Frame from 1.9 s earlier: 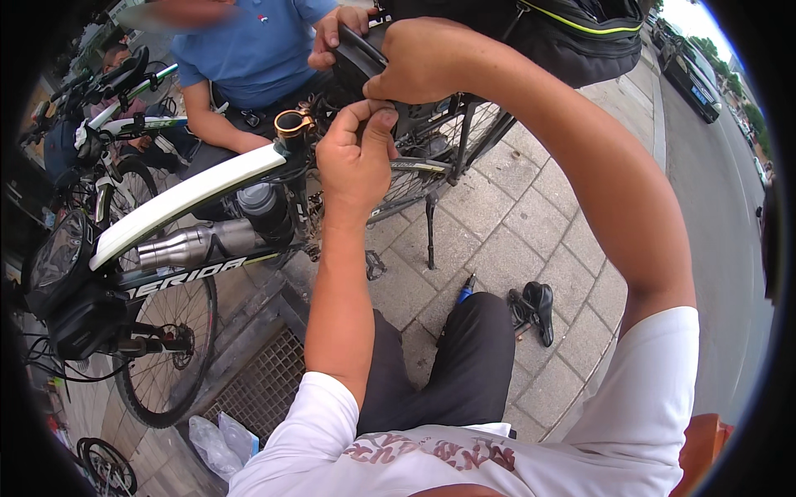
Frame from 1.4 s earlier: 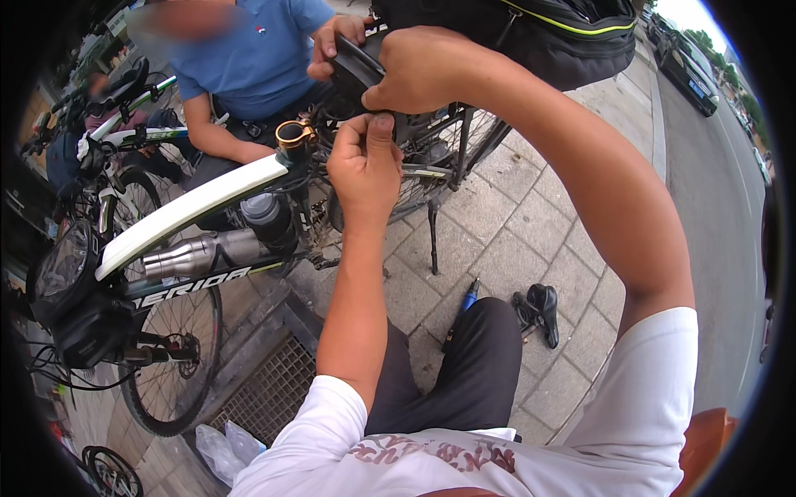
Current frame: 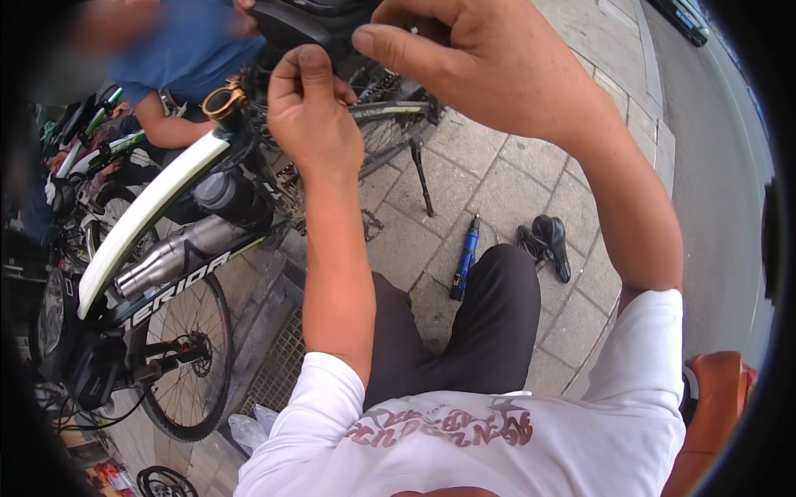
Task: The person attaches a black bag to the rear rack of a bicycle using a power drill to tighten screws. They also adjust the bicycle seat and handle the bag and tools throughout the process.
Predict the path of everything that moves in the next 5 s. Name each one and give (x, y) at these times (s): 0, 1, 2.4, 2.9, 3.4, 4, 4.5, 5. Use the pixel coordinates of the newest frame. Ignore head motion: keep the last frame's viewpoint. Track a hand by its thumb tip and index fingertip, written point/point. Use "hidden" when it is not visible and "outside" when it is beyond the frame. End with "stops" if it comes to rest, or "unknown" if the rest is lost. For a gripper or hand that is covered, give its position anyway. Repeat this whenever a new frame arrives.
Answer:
blue cordless power drill: (465, 261) (477, 233) (448, 271) (403, 264) (393, 272) (313, 257) (288, 247) (271, 247)
small metal screw: hidden hidden hidden (327, 52) (331, 45) (344, 54) (346, 51) (346, 47)
left hand: (314, 49)/(317, 51) (313, 51)/(316, 55) (314, 63)/(304, 52) (326, 59)/(317, 47) (329, 50)/(326, 43) (350, 55)/(339, 45) (351, 59)/(339, 48) (355, 61)/(345, 49)
right hand: (396, 54)/(413, 46) (469, 244)/(479, 244) (483, 274)/(427, 245) (413, 287)/(377, 246) (401, 317)/(360, 258) (292, 301)/(268, 221) (264, 273)/(250, 204) (247, 259)/(241, 195)

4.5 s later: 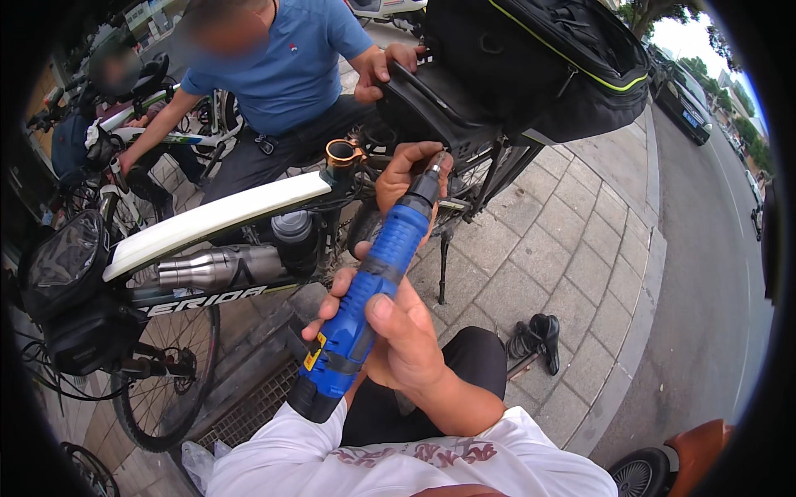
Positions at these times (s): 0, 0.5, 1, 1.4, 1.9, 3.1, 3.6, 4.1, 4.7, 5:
blue cordless power drill: (368, 293) (357, 288) (343, 250) (343, 245) (337, 239) (451, 304) (578, 370) (584, 406) (554, 349) (557, 358)
left hand: (447, 160)/(438, 148) (451, 163)/(443, 150) (452, 161)/(440, 150) (451, 161)/(442, 149) (453, 163)/(444, 150) (450, 165)/(432, 132) (472, 294)/(479, 283) (416, 387)/(414, 384) (365, 315)/(360, 314) (375, 286)/(370, 280)
right hand: (382, 302)/(356, 247) (378, 286)/(355, 238) (323, 254)/(330, 237) (313, 252)/(327, 232) (308, 234)/(323, 228) (448, 321)/(441, 274) (607, 351)/(596, 343) (615, 382)/(599, 373) (564, 321)/(559, 329) (570, 331)/(565, 339)

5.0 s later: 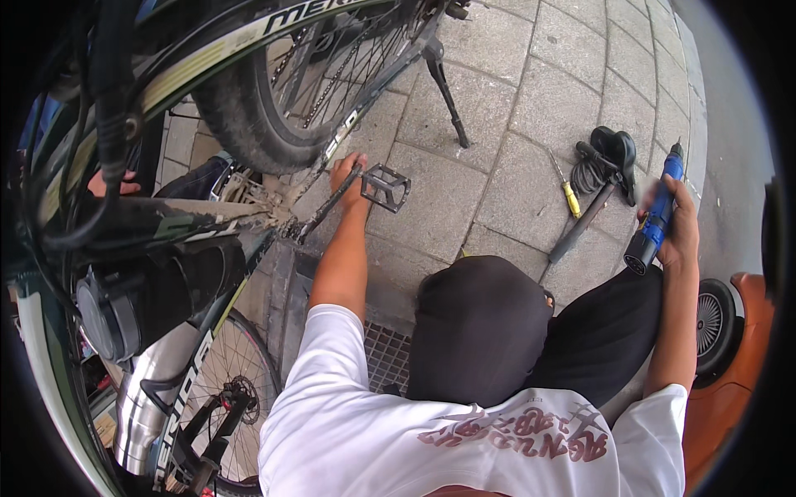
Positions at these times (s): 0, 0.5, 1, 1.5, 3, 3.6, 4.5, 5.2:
blue cordless power drill: (657, 215) (656, 225) (636, 194) (541, 374) (374, 345) (282, 379) (139, 387) (424, 367)
small metal screw: hidden hidden hidden (314, 244) outside hidden hidden hidden
left hand: (364, 158)/(356, 154) (370, 140)/(362, 141) (400, 254)/(405, 252) (266, 280)/(316, 246) outside outside unknown
right hand: (669, 173)/(661, 182) (672, 185)/(662, 189) (641, 178)/(623, 161) (545, 426)/(490, 344) (340, 395)/(318, 312) (232, 408)/(221, 329) (101, 426)/(101, 339) (371, 420)/(373, 322)

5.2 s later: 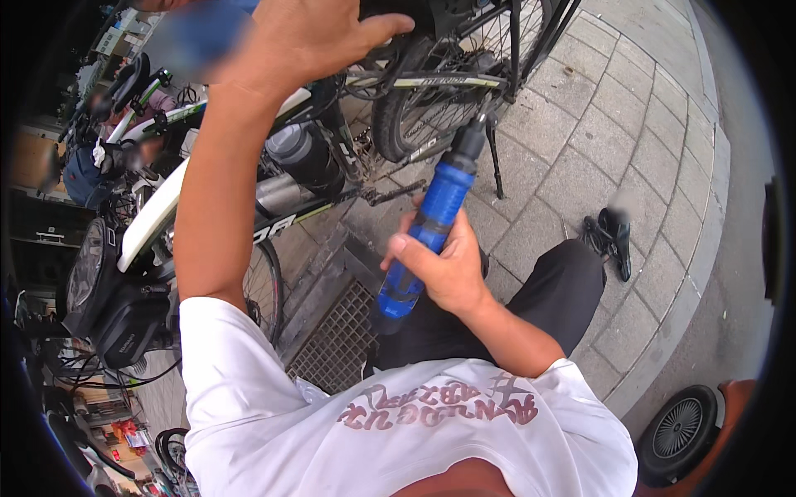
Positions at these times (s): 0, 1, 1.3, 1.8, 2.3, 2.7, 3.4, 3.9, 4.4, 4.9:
blue cordless power drill: (432, 226) (623, 285) (623, 290) (605, 274) (604, 272) (596, 261) (526, 223) (377, 192) (310, 160) (270, 133)
small metal screw: hidden hidden hidden hidden hidden hidden (337, 134) (327, 59) (322, 9) outside
left hand: (417, 2)/outside (382, 206)/(383, 207) (373, 176)/(369, 180) (374, 170)/(371, 176) (376, 169)/(373, 176) (381, 209)/(379, 215) (332, 147)/(335, 123) outside outside outside
right hand: (396, 241)/(416, 201) (642, 260)/(630, 248) (640, 262)/(632, 256) (621, 245)/(618, 245) (620, 245)/(616, 246) (607, 235)/(602, 233) (529, 221)/(511, 202) (364, 220)/(345, 176) (271, 157)/(286, 132) (227, 114)/(250, 108)

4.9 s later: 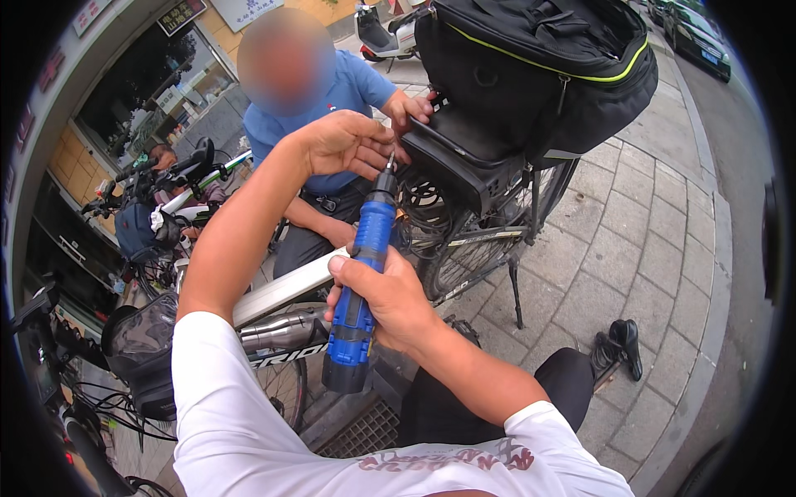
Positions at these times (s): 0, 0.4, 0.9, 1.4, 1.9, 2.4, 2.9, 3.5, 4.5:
blue cordless power drill: (362, 281) (364, 280) (360, 274) (329, 257) (323, 248) (327, 212) (318, 230) stops
left hand: (388, 130)/(393, 142) (384, 129)/(385, 142) (386, 132)/(383, 145) (398, 141)/(397, 155) (396, 136)/(403, 152) (375, 134)/(381, 149) (377, 129)/(383, 141) (383, 145)/(386, 159) (394, 143)/(398, 155)
right hand: (335, 262)/(343, 255) (334, 264)/(345, 255) (329, 259)/(343, 250) (305, 229)/(316, 226) (304, 212)/(306, 208) (325, 173)/(329, 181) (302, 193)/(305, 199) (291, 199)/(306, 204) (297, 198)/(310, 193)

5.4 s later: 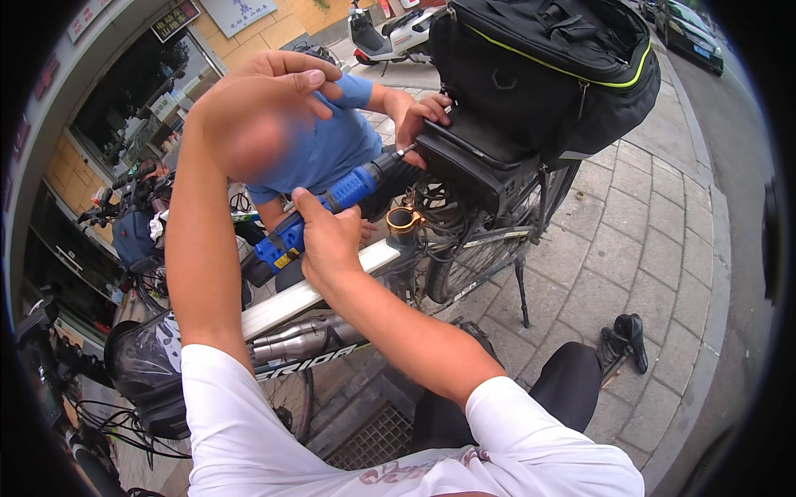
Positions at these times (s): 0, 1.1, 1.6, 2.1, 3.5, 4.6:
blue cordless power drill: (317, 215) (466, 339) (604, 366) (598, 365) (598, 429) (684, 418)
right hand: (301, 190)/(325, 190) (455, 378)/(450, 330) (597, 369)/(596, 345) (589, 359)/(590, 348) (576, 424)/(579, 409) (685, 444)/(671, 414)

